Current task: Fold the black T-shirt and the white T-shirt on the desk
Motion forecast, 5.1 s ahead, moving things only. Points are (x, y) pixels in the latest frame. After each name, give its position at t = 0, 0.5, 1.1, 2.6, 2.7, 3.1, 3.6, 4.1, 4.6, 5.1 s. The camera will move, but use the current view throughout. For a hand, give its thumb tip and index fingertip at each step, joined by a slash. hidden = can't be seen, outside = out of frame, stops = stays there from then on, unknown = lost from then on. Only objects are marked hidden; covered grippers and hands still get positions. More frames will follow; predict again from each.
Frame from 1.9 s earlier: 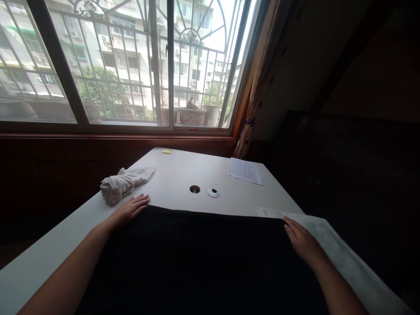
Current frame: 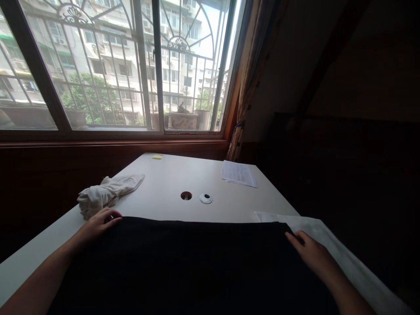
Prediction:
black T-shirt: (199, 268) (198, 269) (198, 268) (198, 269) (198, 270) (198, 272) (198, 277) stops
right hand: (287, 232)/(290, 241) (287, 232)/(289, 241) (288, 232)/(290, 242) (287, 233)/(291, 240) (287, 233)/(291, 240) (287, 234)/(291, 241) (287, 234)/(289, 241) (289, 233)/(291, 244) (292, 233)/(292, 242) (262, 239)/(253, 233)

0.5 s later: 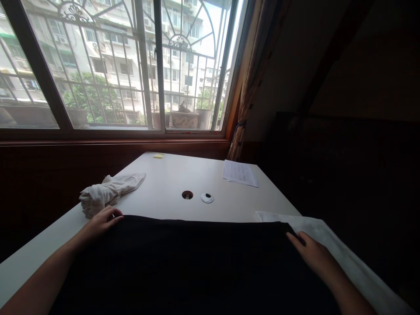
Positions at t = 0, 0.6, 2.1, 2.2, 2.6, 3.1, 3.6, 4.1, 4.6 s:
black T-shirt: (199, 268) (199, 267) (199, 268) (199, 269) (199, 271) (199, 276) stops
right hand: (289, 232)/(291, 241) (289, 232)/(291, 242) (289, 233)/(292, 240) (288, 233)/(292, 240) (288, 234)/(292, 241) (288, 234)/(291, 241) (290, 233)/(293, 244) (293, 233)/(294, 241) (263, 239)/(255, 232)

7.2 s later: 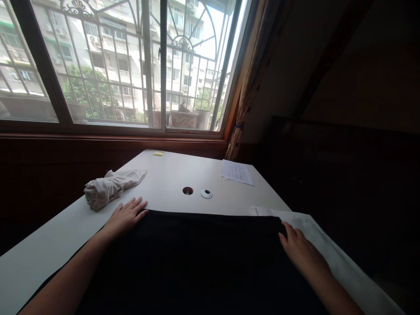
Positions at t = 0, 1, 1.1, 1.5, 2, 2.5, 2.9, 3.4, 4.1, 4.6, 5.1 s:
black T-shirt: (196, 264) (204, 269) (205, 267) (161, 267) (158, 268) (195, 267) (199, 264) (203, 263) (203, 273) (195, 269) (196, 267)
left hand: (147, 211)/(148, 201) (137, 214)/(143, 205) (136, 213)/(142, 204) (131, 214)/(138, 205) (132, 215)/(139, 208) (137, 231)/(135, 233) (139, 228)/(145, 227) (161, 247)/(173, 234) (162, 229)/(173, 227) (142, 229)/(150, 232) (153, 236)/(161, 220)
right hand: (281, 233)/(283, 224) (322, 236)/(320, 228) unknown

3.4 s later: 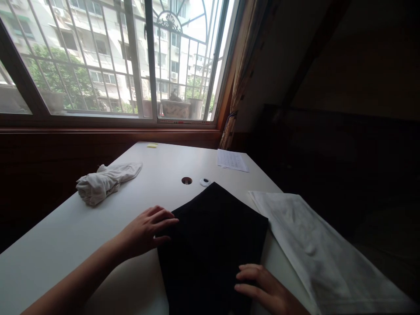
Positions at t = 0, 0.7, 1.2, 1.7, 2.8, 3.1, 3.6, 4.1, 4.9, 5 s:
black T-shirt: (210, 245) (211, 251) (203, 250) (202, 248) (200, 253) (200, 253) (201, 255) (205, 248) (203, 240) (203, 239)
left hand: (168, 236)/(179, 222) (167, 218)/(178, 215) (147, 220)/(156, 222) (159, 225)/(165, 210) (154, 228)/(164, 212) (159, 224)/(166, 210) (141, 277)/(168, 230) (159, 216)/(163, 211) (182, 189)/(185, 186) (183, 191)/(186, 187)
right hand: outside/(239, 290) (256, 299)/(243, 294) outside outside outside (251, 258)/(252, 235) (239, 219)/(237, 208) (233, 196)/(230, 194) stops

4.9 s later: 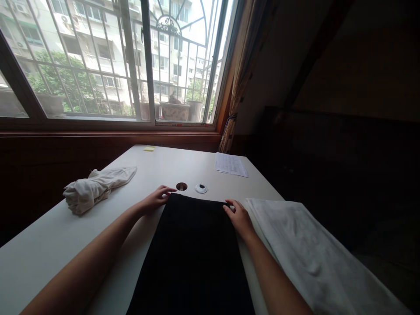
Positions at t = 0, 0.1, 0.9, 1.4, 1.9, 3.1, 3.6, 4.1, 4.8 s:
left hand: (173, 197)/(177, 194) (174, 199)/(179, 195) (195, 212)/(199, 198) (184, 207)/(184, 195) (172, 199)/(171, 188) (176, 204)/(178, 185) (174, 195)/(174, 184) (178, 196)/(174, 182) (180, 215)/(184, 189)
right hand: (226, 206)/(225, 201) (226, 205)/(225, 201) (216, 208)/(212, 200) (213, 213)/(214, 201) (224, 211)/(227, 203) (222, 212)/(224, 203) (221, 210)/(230, 193) (223, 208)/(233, 196) (228, 234)/(225, 205)

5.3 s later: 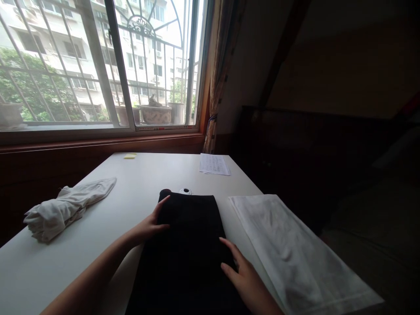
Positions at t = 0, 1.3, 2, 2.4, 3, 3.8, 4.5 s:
black T-shirt: (186, 249) (295, 226) (300, 243) (299, 247) (269, 228) stops
crumpled white T-shirt: (66, 208) (66, 208) (66, 208) (66, 208) (66, 208) (114, 212) (151, 214)
left hand: (172, 225)/(170, 196) (276, 238)/(253, 206) (285, 277)/(281, 263) (287, 297)/(289, 282) (232, 308)/(249, 309) unknown
right hand: (224, 263)/(221, 237) (329, 248)/(327, 240) (355, 260)/(357, 252) (356, 275)/(353, 268) (267, 252)/(262, 230) (218, 252)/(208, 240) (190, 245)/(183, 235)

